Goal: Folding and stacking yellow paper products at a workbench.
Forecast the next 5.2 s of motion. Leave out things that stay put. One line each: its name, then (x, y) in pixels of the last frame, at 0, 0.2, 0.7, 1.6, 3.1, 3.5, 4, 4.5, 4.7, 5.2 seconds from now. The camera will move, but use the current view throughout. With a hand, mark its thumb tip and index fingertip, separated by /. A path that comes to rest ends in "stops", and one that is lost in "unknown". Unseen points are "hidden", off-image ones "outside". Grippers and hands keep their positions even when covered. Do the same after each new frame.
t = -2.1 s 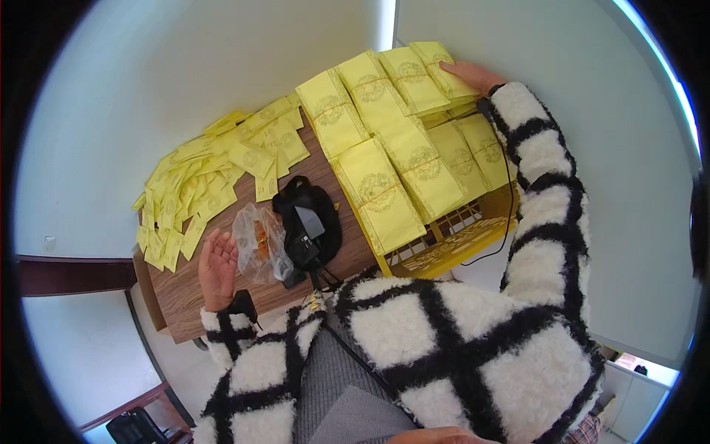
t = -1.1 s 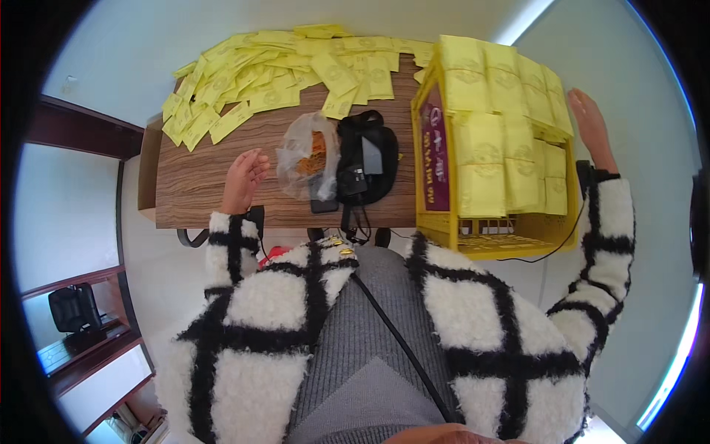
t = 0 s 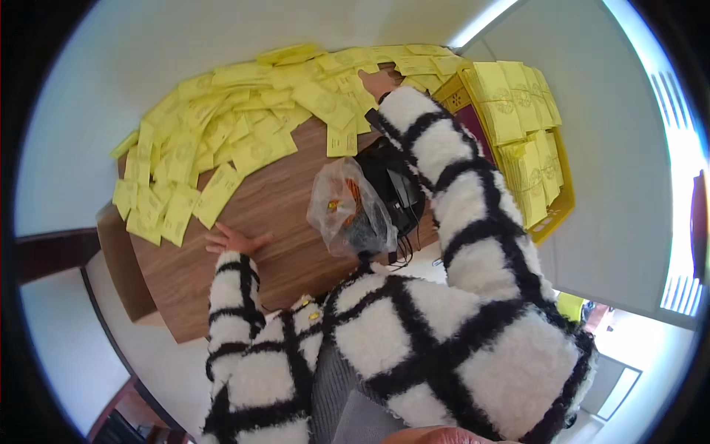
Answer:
left hand: (270, 240)/(215, 223) (284, 206)/(233, 184) (283, 180)/(237, 159) (258, 201)/(210, 189) (247, 233)/(199, 218) (251, 244)/(211, 226) unknown
right hand: (348, 74)/(364, 74) (418, 52)/(429, 63) (428, 36)/(450, 45) (380, 46)/(403, 44) (209, 153)/(206, 151) (242, 211)/(217, 192) (271, 304)/(264, 286) (302, 317)/(309, 300) (301, 318)/(308, 298) unknown

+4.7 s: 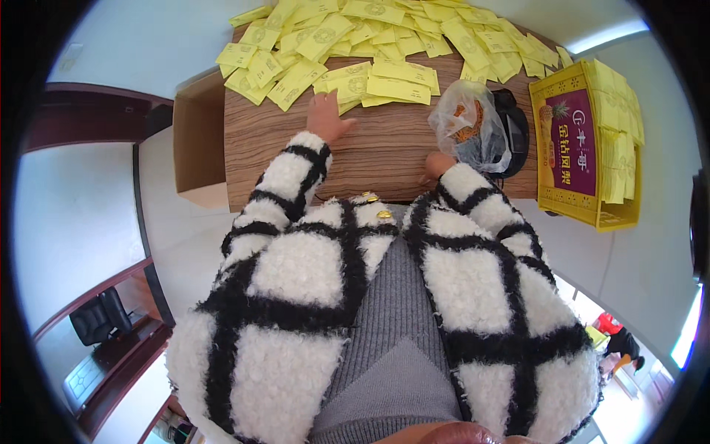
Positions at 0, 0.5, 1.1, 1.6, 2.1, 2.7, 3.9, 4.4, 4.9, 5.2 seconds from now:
yellow paper envelope: hidden hidden hidden hidden hidden hidden hidden (376, 77) (360, 34) (361, 38)
left hand: (355, 125)/(337, 91) (413, 91)/(424, 42) (442, 58)/(445, 52) (464, 70)/(463, 59) (439, 143)/(432, 128) (422, 154)/(414, 123) (429, 171)/(429, 124) (346, 127)/(338, 92) (350, 84)/(343, 57) (347, 80)/(341, 64)

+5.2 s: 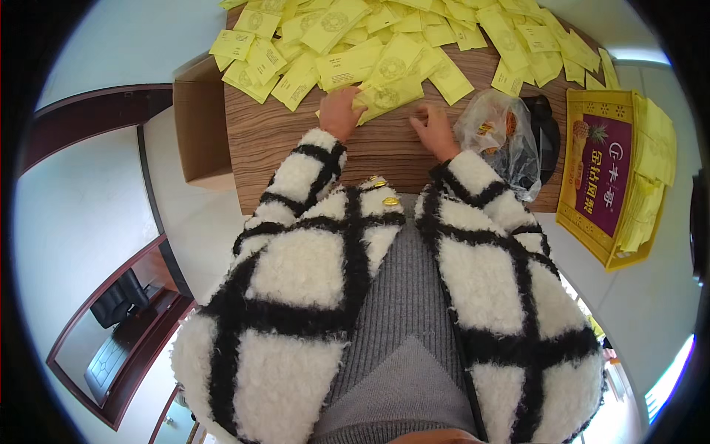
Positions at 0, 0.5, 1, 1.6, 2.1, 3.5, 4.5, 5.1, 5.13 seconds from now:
yellow paper envelope: (386, 98) (380, 157) (366, 170) (363, 164) (377, 188) (377, 188) (381, 186) (377, 174) (377, 175)
yellow paper envelope: hidden (350, 116) (350, 116) (350, 116) (356, 118) (379, 160) (359, 163) stops
left hand: (365, 110)/(357, 89) (360, 145)/(363, 139) (345, 146)/(344, 136) (368, 159)/(359, 154) (345, 132)/(333, 119) (377, 179)/(379, 144) (362, 164)/(362, 124) (334, 147)/(333, 143) (332, 148)/(332, 145)
right hand: (411, 120)/(422, 107) (406, 122)/(413, 115) (405, 131)/(410, 127) (386, 160)/(390, 156) (406, 170)/(416, 162) (412, 176)/(422, 172) (411, 172)/(418, 169) (399, 164)/(408, 166) (398, 164)/(406, 168)

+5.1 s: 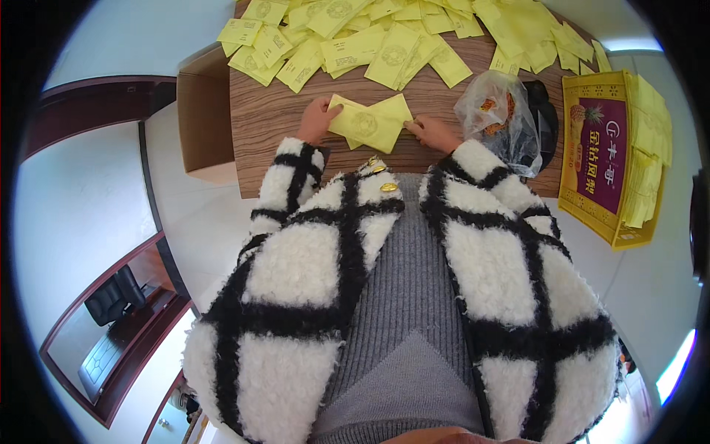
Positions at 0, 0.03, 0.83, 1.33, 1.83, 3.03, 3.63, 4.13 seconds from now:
yellow paper envelope: (365, 123) (364, 123) (372, 119) (381, 114) (385, 114) hidden hidden hidden
yellow paper envelope: (393, 54) (393, 54) (393, 54) (393, 54) (392, 50) (369, 114) (373, 117) (381, 115)
yellow paper envelope: (418, 59) (418, 59) (418, 59) (418, 59) (418, 59) (418, 59) (418, 59) (404, 46)
left hand: (342, 108)/(340, 106) (340, 109)/(339, 107) (363, 133)/(348, 104) (366, 132)/(369, 102) (371, 132)/(375, 96) (343, 119)/(341, 107) (344, 118)/(337, 105) (349, 111)/(344, 102)
right hand: (406, 126)/(415, 130) (404, 126)/(413, 132) (401, 110)/(407, 103) (411, 90)/(418, 86) (387, 59)/(408, 60) (399, 111)/(405, 118) (412, 97)/(419, 100) (412, 58)/(416, 66)

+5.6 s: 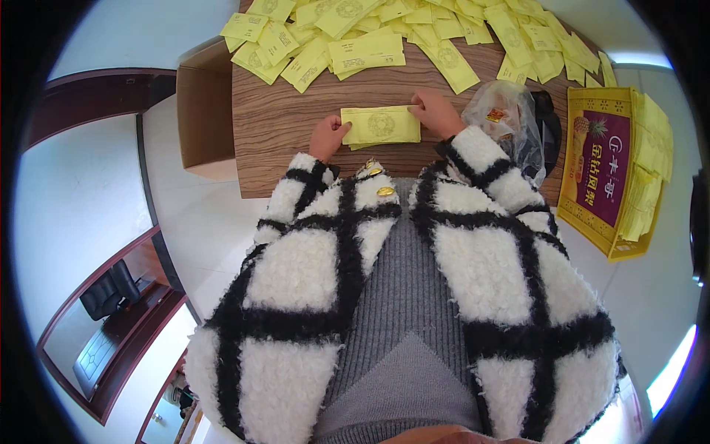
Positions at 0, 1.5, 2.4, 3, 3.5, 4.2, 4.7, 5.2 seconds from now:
yellow paper envelope: (450, 63) (444, 62) (452, 68) (421, 98) (409, 115) (380, 124) stops
left hand: (349, 124)/(346, 129) (338, 113)/(343, 123) (350, 112)/(352, 117) (387, 93)/(388, 95) (380, 118)/(376, 115) (354, 130)/(346, 136) (339, 72)/(320, 58) (345, 63)/(323, 44)
right hand: (412, 108)/(416, 104) (442, 88)/(477, 73) (460, 79)/(469, 73) (449, 105)/(446, 91) (440, 109)/(439, 92) (410, 114)/(413, 103) (434, 104)/(437, 101) (425, 107)/(432, 101)

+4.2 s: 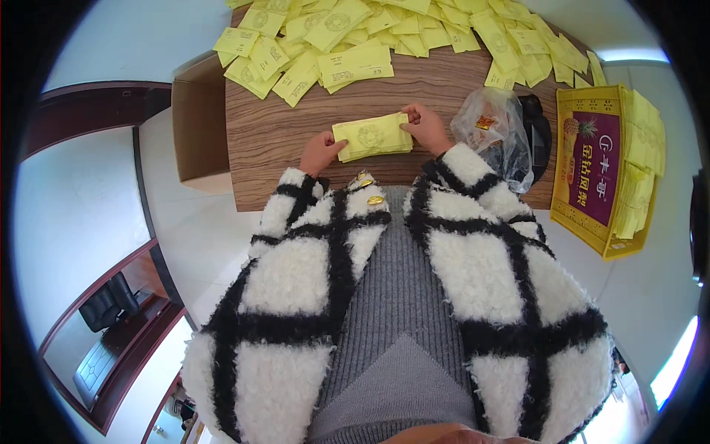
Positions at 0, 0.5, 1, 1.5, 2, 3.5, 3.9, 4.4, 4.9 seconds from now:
yellow paper envelope: (355, 63) (355, 63) (359, 67) (383, 78) (389, 83) (393, 80) (386, 82) (370, 128) (378, 130)
left hand: (346, 140)/(339, 147) (331, 84)/(313, 71) (337, 75)/(316, 57) (352, 78)/(342, 76) (356, 69)/(351, 71) (375, 86)/(375, 60) (373, 87)/(366, 75) (347, 136)/(351, 127) (368, 154)/(365, 110)
right hand: (400, 124)/(403, 113) (423, 114)/(427, 110) (415, 117)/(422, 110) (417, 123)/(424, 118) unknown

